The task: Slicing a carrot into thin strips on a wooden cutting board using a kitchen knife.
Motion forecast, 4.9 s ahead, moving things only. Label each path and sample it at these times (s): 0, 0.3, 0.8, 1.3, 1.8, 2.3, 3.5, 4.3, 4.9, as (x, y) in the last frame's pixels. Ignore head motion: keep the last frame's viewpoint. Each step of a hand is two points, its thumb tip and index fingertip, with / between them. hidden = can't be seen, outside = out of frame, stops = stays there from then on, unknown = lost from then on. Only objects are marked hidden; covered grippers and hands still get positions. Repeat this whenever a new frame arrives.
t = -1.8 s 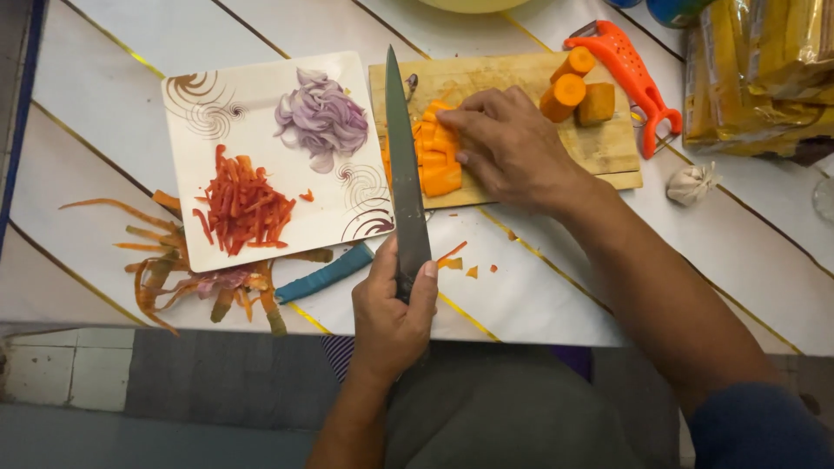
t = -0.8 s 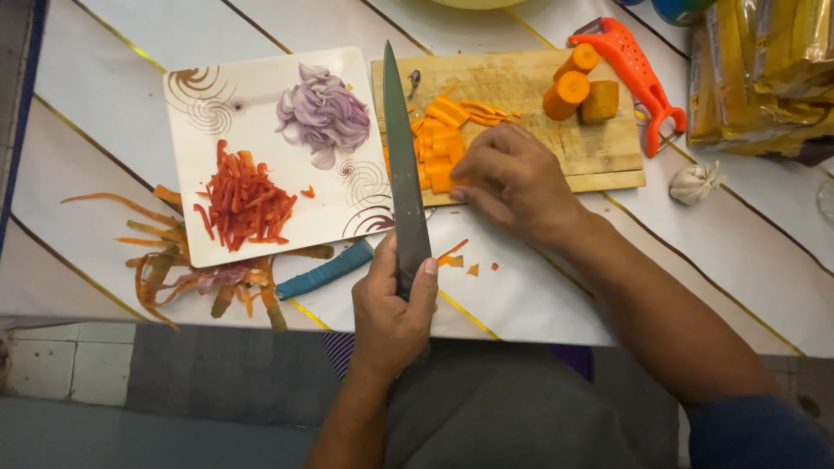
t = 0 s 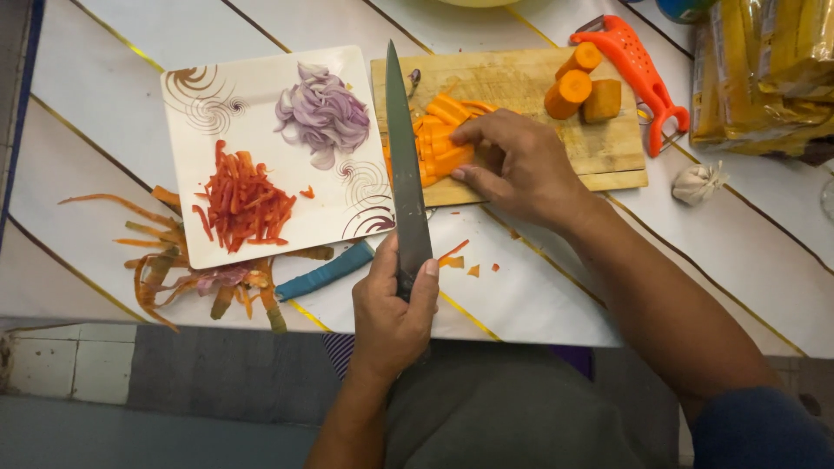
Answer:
large kitchen knife: (407, 188) (409, 188) (408, 189) (408, 189) (408, 185) (411, 182) (442, 185) (473, 218) (440, 210)
small stack of carrot slices: (453, 158) (454, 157) (454, 156) (446, 154) (494, 162) (494, 167) (502, 157) (507, 162) (505, 165)
left hand: (423, 258)/(422, 237) (424, 257)/(421, 231) (424, 257)/(419, 227) (423, 258)/(424, 231) (422, 259)/(423, 232) (428, 259)/(424, 229) (441, 261)/(439, 225) (467, 280)/(459, 248) (437, 277)/(436, 245)
right hand: (458, 170)/(454, 142) (463, 170)/(463, 144) (465, 172)/(462, 141) (449, 171)/(454, 141) (487, 191)/(503, 156) (496, 188)/(469, 162) (493, 179)/(499, 151) (500, 184)/(509, 164) (500, 200)/(508, 163)

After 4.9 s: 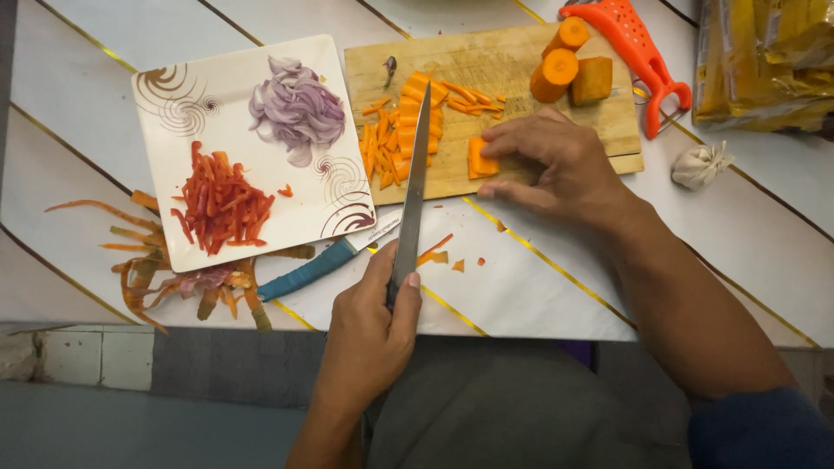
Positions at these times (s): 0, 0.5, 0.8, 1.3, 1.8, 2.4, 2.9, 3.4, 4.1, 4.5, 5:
large kitchen knife: (413, 208) (404, 203) (412, 205) (452, 227) (451, 221) (457, 222) (433, 217) (445, 211) (462, 213) (462, 208) (449, 212)
left hand: (411, 279)/(411, 244) (403, 278)/(399, 238) (411, 278)/(409, 242) (447, 297)/(440, 252) (449, 290)/(443, 252) (456, 292)/(454, 249) (432, 290)/(423, 245) (449, 282)/(432, 233) (449, 293)/(443, 238) (448, 282)/(442, 247) (441, 280)/(436, 240)
right hand: (479, 195)/(486, 156) (496, 148)/(490, 137) (480, 187)/(487, 156) (483, 181)/(487, 161) (481, 181)/(488, 162) (479, 178)/(494, 169) (473, 178)/(481, 163) (472, 178)/(482, 167) (473, 177)/(480, 167) (477, 175)/(479, 169) (481, 176)/(483, 168)

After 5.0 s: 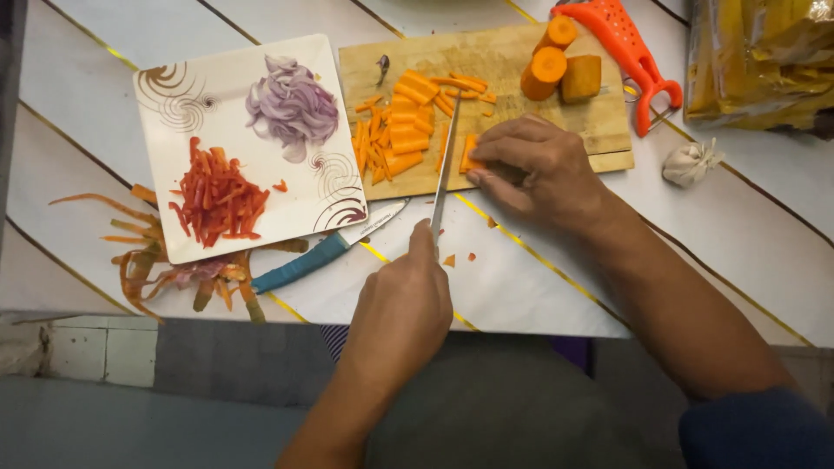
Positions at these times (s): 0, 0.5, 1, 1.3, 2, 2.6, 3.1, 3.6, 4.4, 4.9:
large kitchen knife: (439, 205) (454, 204) (459, 190) (450, 198) (458, 202) (455, 205) (458, 198) (463, 198) (452, 197) (465, 200)
left hand: (429, 271)/(426, 232) (438, 276)/(433, 233) (444, 263)/(438, 214) (437, 261)/(434, 218) (444, 274)/(438, 222) (441, 269)/(438, 226) (445, 266)/(440, 218) (446, 275)/(440, 222) (442, 259)/(439, 216) (451, 270)/(446, 224)

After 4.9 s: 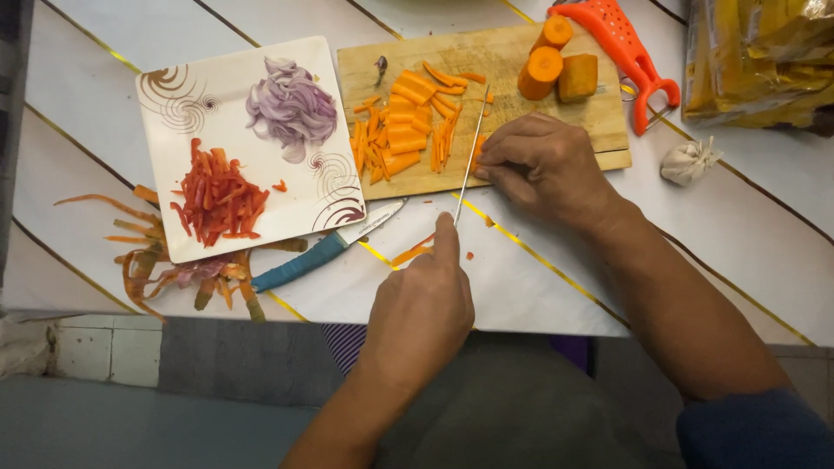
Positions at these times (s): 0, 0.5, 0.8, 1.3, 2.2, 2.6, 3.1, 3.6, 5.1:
left hand: (448, 268)/(443, 223) (450, 270)/(443, 222) (456, 253)/(445, 209) (445, 258)/(442, 214) (448, 268)/(445, 224) (457, 258)/(447, 212) (445, 257)/(445, 215) (454, 266)/(451, 222) (453, 262)/(449, 219)

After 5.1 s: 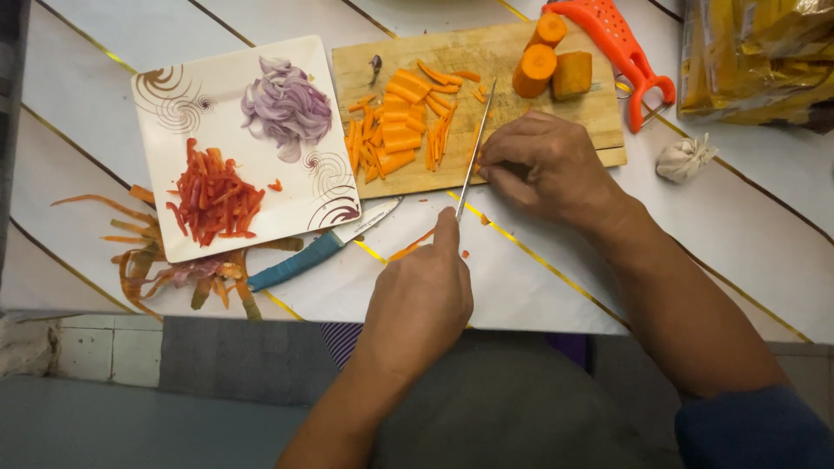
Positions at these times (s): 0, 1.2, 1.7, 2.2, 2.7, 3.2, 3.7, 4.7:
large kitchen knife: (464, 194) (465, 196) (449, 180) (461, 189) (459, 187) (461, 193) (459, 195) (449, 184)
small stack of carrot slices: (480, 158) (481, 157) (479, 152) (481, 150) (478, 151) (480, 151) (480, 150) (476, 140)
left hand: (448, 259)/(445, 216) (452, 259)/(450, 220) (435, 238)/(438, 206) (443, 247)/(443, 214) (442, 250)/(442, 216) (446, 253)/(446, 222) (439, 258)/(441, 228) (438, 248)/(431, 196)
right hand: (481, 166)/(481, 170) (484, 167)/(483, 172) (487, 160)/(486, 158) (490, 162)/(488, 160) (484, 158)/(484, 158) (483, 159)/(481, 157) (484, 160)/(484, 161) (494, 141)/(486, 139)

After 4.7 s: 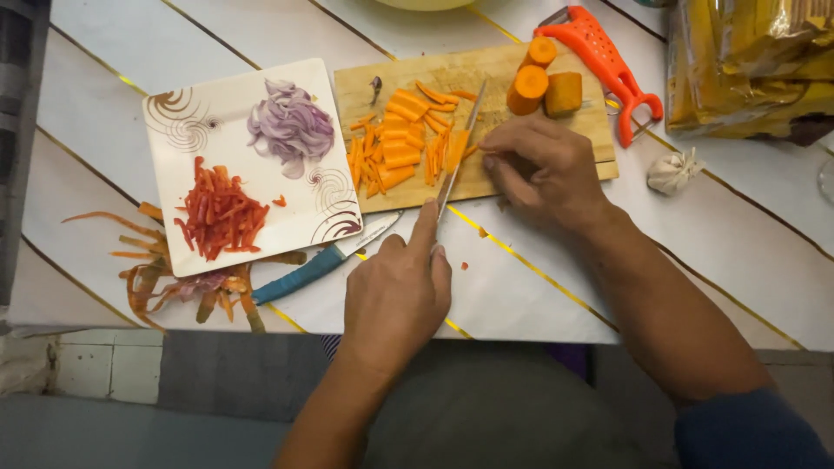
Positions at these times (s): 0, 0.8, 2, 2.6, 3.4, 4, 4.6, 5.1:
large kitchen knife: (446, 193) (444, 202) (349, 193) (348, 191) stops
flat carrot slices: (405, 106) (405, 106) (405, 106) (405, 106) (400, 125) (410, 131) (416, 108) (407, 152)
left hand: (436, 255)/(429, 205) (424, 261)/(431, 210) (371, 271)/(363, 235) (369, 263)/(373, 239) (368, 262)/(370, 235) (366, 262)/(364, 228) (367, 260)/(367, 236) (365, 260)/(362, 229)
right hand: (488, 153)/(480, 150) (472, 145)/(443, 140) (451, 114)/(427, 89) (402, 115)/(407, 110) (397, 129)/(382, 113) (412, 151)/(389, 126) (407, 123)/(410, 111) (410, 179)/(393, 140)

